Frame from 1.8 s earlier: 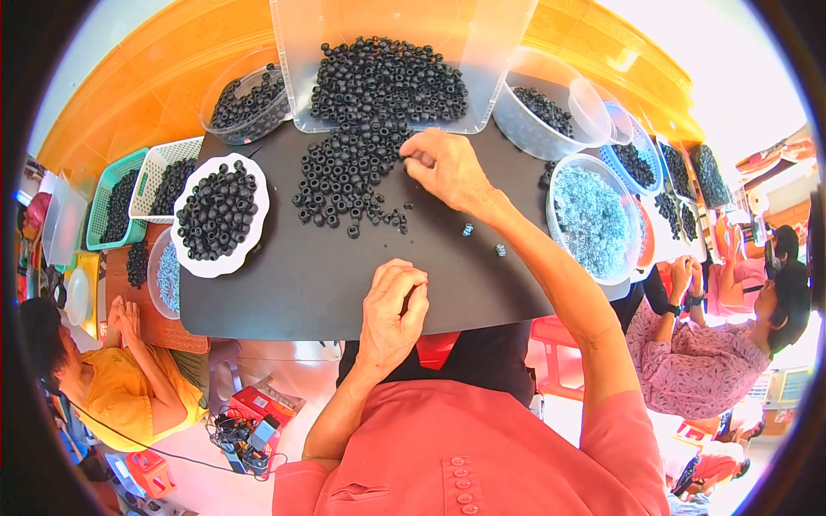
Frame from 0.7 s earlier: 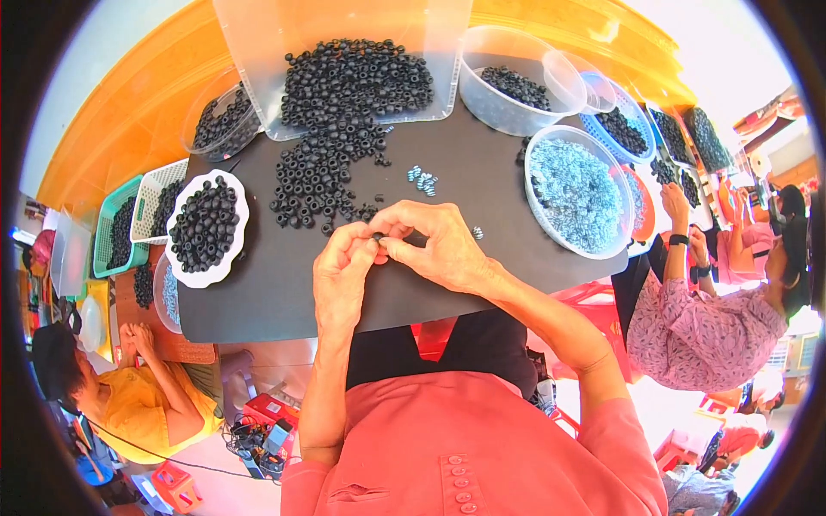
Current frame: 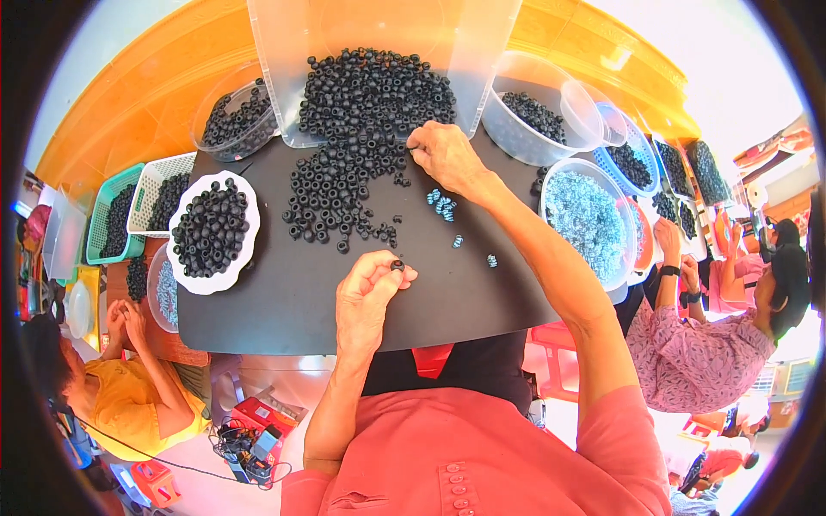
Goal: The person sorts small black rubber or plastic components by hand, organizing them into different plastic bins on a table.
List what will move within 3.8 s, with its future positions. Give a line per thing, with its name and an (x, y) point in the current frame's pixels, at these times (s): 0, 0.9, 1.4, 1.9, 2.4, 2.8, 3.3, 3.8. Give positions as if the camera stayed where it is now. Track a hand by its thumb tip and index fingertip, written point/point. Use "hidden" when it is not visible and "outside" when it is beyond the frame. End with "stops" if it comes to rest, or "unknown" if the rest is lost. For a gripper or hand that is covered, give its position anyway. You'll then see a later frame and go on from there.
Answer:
right hand: (418, 152)/(412, 142) (410, 269)/(400, 262) (402, 214)/(393, 206) (405, 239)/(396, 225) (422, 271)/(410, 267) (419, 276)/(409, 272) (418, 274)/(409, 268) (417, 273)/(406, 265)

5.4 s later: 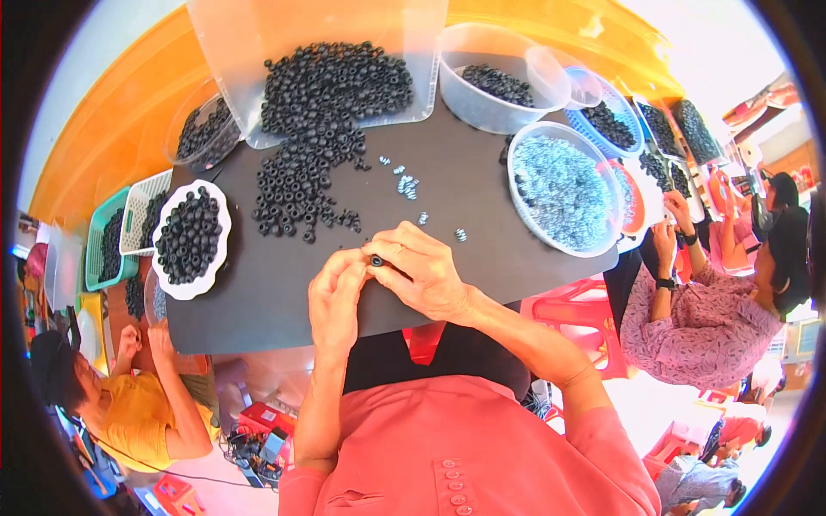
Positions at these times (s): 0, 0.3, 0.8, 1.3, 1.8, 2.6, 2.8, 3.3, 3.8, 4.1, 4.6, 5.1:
black round bead: (376, 261) (508, 59) hidden hidden hidden hidden hidden hidden hidden hidden hidden hidden
black round bead: hidden hidden hidden hidden hidden hidden (341, 201) (349, 244) (351, 247) (352, 248) (354, 251) (359, 254)
left hand: (360, 265)/(371, 260) (358, 271)/(365, 266) (364, 274)/(368, 268) (368, 273)/(370, 267) (356, 267)/(363, 259) (357, 258)/(363, 250) (347, 257)/(354, 244) (339, 248)/(345, 231) (343, 251)/(348, 240) (344, 250)/(353, 243) (350, 256)/(355, 250) (356, 262)/(358, 250)
right hand: (379, 265)/(375, 243) (495, 72)/(501, 51) (363, 211)/(357, 204) (336, 183)/(325, 172) (352, 208)/(347, 200) (344, 185)/(332, 177) (350, 209)/(339, 197) (361, 255)/(348, 234) (362, 258)/(352, 240) (364, 259)/(355, 244) (369, 253)/(359, 244) (426, 184)/(417, 173)

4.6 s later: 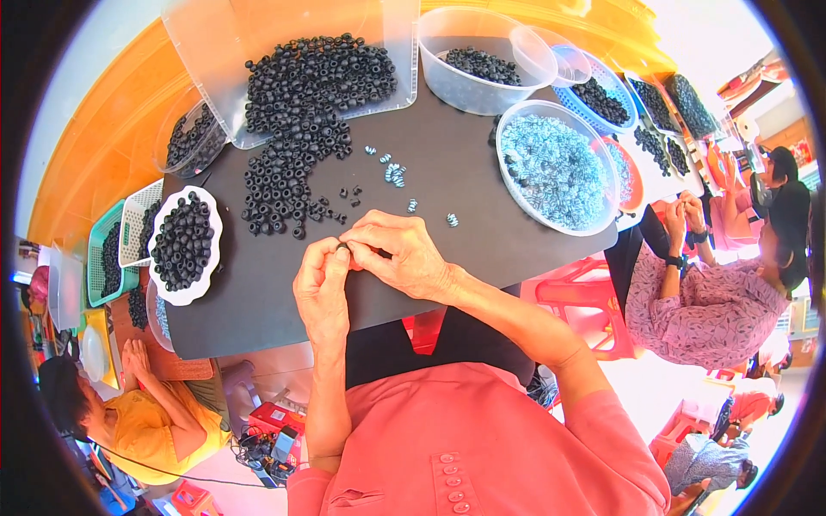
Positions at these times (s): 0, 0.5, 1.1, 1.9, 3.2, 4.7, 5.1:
left hand: (338, 251)/(343, 245) (345, 257)/(346, 245) (347, 255)/(346, 243) (342, 256)/(347, 237) (343, 262)/(349, 249) (354, 258)/(357, 245) (347, 256)/(353, 244)
right hand: (357, 247)/(346, 238) (411, 173)/(401, 162) (410, 170)/(406, 163) (354, 241)/(347, 239) (348, 189)/(336, 181) (370, 250)/(355, 244) (366, 261)/(343, 241)

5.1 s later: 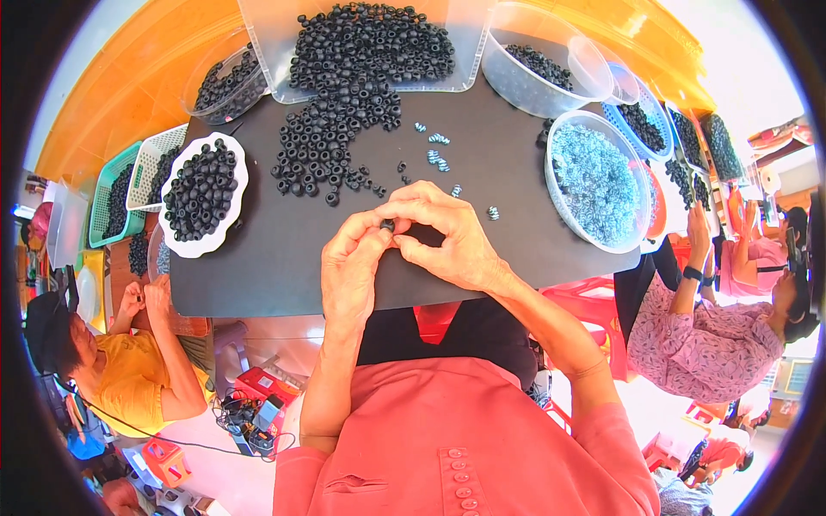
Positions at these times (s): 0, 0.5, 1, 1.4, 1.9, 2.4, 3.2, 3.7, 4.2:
black round bead: (387, 224) (393, 220) (399, 216) (563, 36) hidden hidden hidden hidden hidden
black round bead: (332, 199) (332, 199) (332, 199) (332, 199) (342, 208) (352, 217) (375, 227) stops
small blue metal spring: (419, 126) (419, 126) (419, 126) (419, 126) (419, 126) (419, 126) (421, 126) (393, 167) (393, 167)
left hand: (381, 230)/(390, 219) (379, 233)/(391, 223) (378, 225)/(393, 221) (357, 232)/(369, 230) (348, 240)/(358, 237) (343, 222)/(346, 207) (372, 234)/(373, 223) stops
right hand: (401, 239)/(383, 214) (394, 240)/(380, 222) (398, 226)/(392, 206) (550, 47)/(557, 33) (356, 203)/(335, 197) (359, 226)/(344, 212) (418, 132)/(413, 124) (441, 150)/(435, 139) (447, 143)/(445, 135)

